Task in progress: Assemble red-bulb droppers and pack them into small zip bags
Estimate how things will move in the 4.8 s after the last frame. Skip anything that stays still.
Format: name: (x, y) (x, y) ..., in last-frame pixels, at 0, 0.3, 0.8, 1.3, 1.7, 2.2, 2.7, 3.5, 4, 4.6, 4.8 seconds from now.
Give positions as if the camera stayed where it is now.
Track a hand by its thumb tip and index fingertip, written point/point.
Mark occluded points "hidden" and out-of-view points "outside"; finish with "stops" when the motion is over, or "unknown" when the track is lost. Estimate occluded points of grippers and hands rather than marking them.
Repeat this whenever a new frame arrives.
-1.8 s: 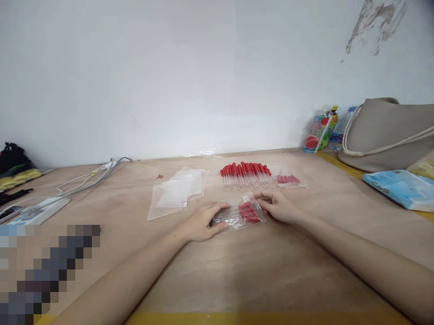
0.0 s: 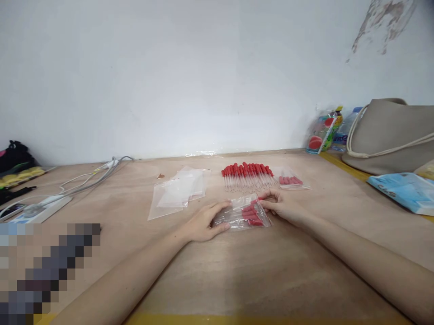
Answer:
clear zip bag: (242, 213) (242, 212) (243, 215) (240, 207) (225, 217) (208, 183) stops
clear zip bag: (166, 200) (166, 200) (166, 200) (166, 200) (166, 200) (166, 200) (172, 196) (234, 212) (234, 213) (239, 213) (240, 210)
red-bulb dropper: (254, 204) (242, 204) (238, 208) (241, 197) hidden hidden hidden hidden hidden hidden hidden
red-bulb dropper: hidden hidden hidden hidden hidden hidden hidden (252, 172) (257, 181) (265, 195) (253, 205)
left hand: (229, 227)/(235, 205) (229, 227)/(234, 205) (229, 228)/(236, 209) (215, 203)/(212, 191) (224, 202)/(221, 197) (211, 178)/(207, 169) (175, 196)/(173, 199) (224, 238)/(234, 218) (224, 240)/(235, 220) (228, 223)/(231, 203) (229, 224)/(232, 202)
right hand: (257, 202)/(260, 200) (252, 199)/(251, 200) (255, 195)/(255, 198) (253, 195)/(252, 196) (240, 215)/(241, 217) (248, 210)/(247, 213) (247, 213)/(247, 216) (251, 175)/(249, 171) unknown

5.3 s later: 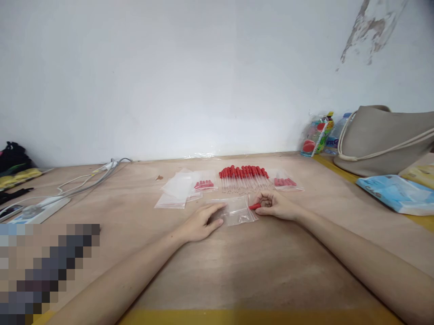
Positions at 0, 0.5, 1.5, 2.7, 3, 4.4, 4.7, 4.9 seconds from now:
red-bulb dropper: (247, 209) (235, 215) (237, 219) stops
red-bulb dropper: hidden hidden (241, 174) (264, 201) (250, 208) (238, 218) stops
left hand: (223, 222)/(229, 206) (224, 223)/(231, 211) (220, 225)/(229, 218) (220, 227)/(229, 215) (221, 230)/(227, 206) (222, 230)/(232, 215) stops
right hand: (256, 213)/(257, 207) (244, 217)/(247, 220) (237, 169)/(238, 172) (271, 189)/(276, 189) (257, 206)/(259, 205) (251, 184)/(250, 184) (244, 172)/(242, 169) (243, 171)/(242, 171)

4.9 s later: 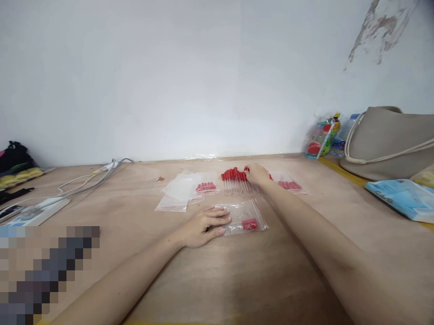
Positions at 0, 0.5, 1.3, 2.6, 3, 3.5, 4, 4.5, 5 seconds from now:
red-bulb dropper: (248, 172) (277, 173) (243, 214) (240, 219) stops
red-bulb dropper: hidden hidden hidden (271, 183) (268, 197) (256, 208) (244, 214) (240, 215) (240, 215)
right hand: (246, 172)/(245, 172) (272, 168)/(274, 166) (254, 213)/(254, 214) (267, 181)/(271, 177) (268, 193)/(275, 189) (261, 208)/(259, 203) (254, 210)/(257, 212) (264, 190)/(263, 190) (253, 178)/(254, 176)

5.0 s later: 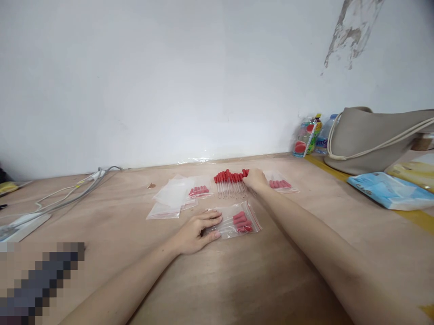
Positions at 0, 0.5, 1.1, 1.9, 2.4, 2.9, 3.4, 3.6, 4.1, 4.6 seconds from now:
clear zip bag: (235, 220) (235, 220) (239, 224) (239, 222) (239, 222) (237, 221) (238, 222) (238, 222) (239, 222) (242, 214)
red-bulb dropper: (247, 176) (256, 170) (268, 199) (250, 211) (242, 213) (238, 212) (234, 214) (234, 214) (235, 215) (241, 207)
left hand: (219, 235)/(226, 218) (219, 236)/(226, 219) (222, 237)/(229, 220) (224, 237)/(229, 213) (224, 238)/(229, 215) (224, 238)/(229, 214) (223, 237)/(228, 215) (224, 237)/(228, 215) (223, 237)/(229, 214) (212, 212)/(209, 198)
right hand: (245, 179)/(246, 178) (253, 172)/(253, 178) (266, 196)/(280, 191) (254, 209)/(258, 207) (256, 210)/(255, 208) (253, 209)/(247, 209) (255, 210)/(251, 209) (255, 220)/(255, 205) (252, 210)/(254, 207) (255, 207)/(251, 206)

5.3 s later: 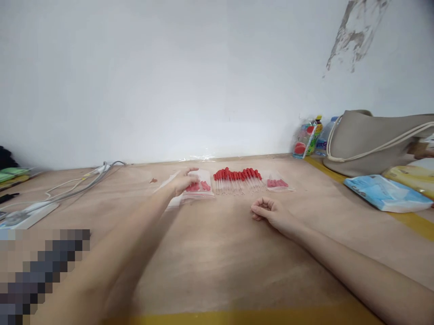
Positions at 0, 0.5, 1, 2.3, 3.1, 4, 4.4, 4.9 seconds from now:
clear zip bag: (174, 186) (175, 185) (171, 191) (222, 221) (221, 218) (229, 219) (232, 218) (235, 216)
left hand: (200, 182)/(199, 171) (178, 185)/(176, 182) (167, 193)/(166, 196) (226, 233)/(236, 215) (235, 232)/(238, 214) (221, 226)/(225, 214) stops
right hand: (251, 207)/(255, 209) (251, 208)/(254, 210) (251, 210)/(254, 212) (252, 221)/(247, 222) (248, 228)/(240, 222) (255, 224)/(247, 221) (250, 182)/(251, 182) (247, 173)/(249, 176)

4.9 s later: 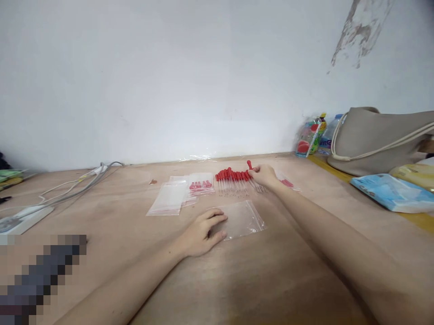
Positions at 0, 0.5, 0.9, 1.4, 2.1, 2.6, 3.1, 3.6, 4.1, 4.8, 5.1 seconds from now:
red-bulb dropper: (252, 172) (267, 199) (255, 214) (247, 218) (245, 224) (246, 229) stops
red-bulb dropper: hidden hidden hidden hidden hidden hidden (259, 178) (256, 172) (268, 200) (243, 225) (241, 225)
left hand: (225, 234)/(231, 218) (226, 235)/(230, 215) (227, 236)/(231, 214) (227, 236)/(232, 217) (228, 236)/(228, 225) (225, 234)/(224, 232) (225, 234)/(229, 229) (224, 234)/(233, 227) (227, 237)/(233, 216) (227, 238)/(233, 216) (226, 237)/(233, 222)
right hand: (251, 174)/(253, 176) (267, 195)/(272, 189) (263, 215)/(259, 212) (256, 217)/(257, 217) (259, 213)/(252, 221) (254, 220)/(258, 210) (256, 179)/(257, 180) (255, 172)/(257, 175) (268, 196)/(270, 193) (258, 220)/(252, 219) (259, 192)/(258, 191)

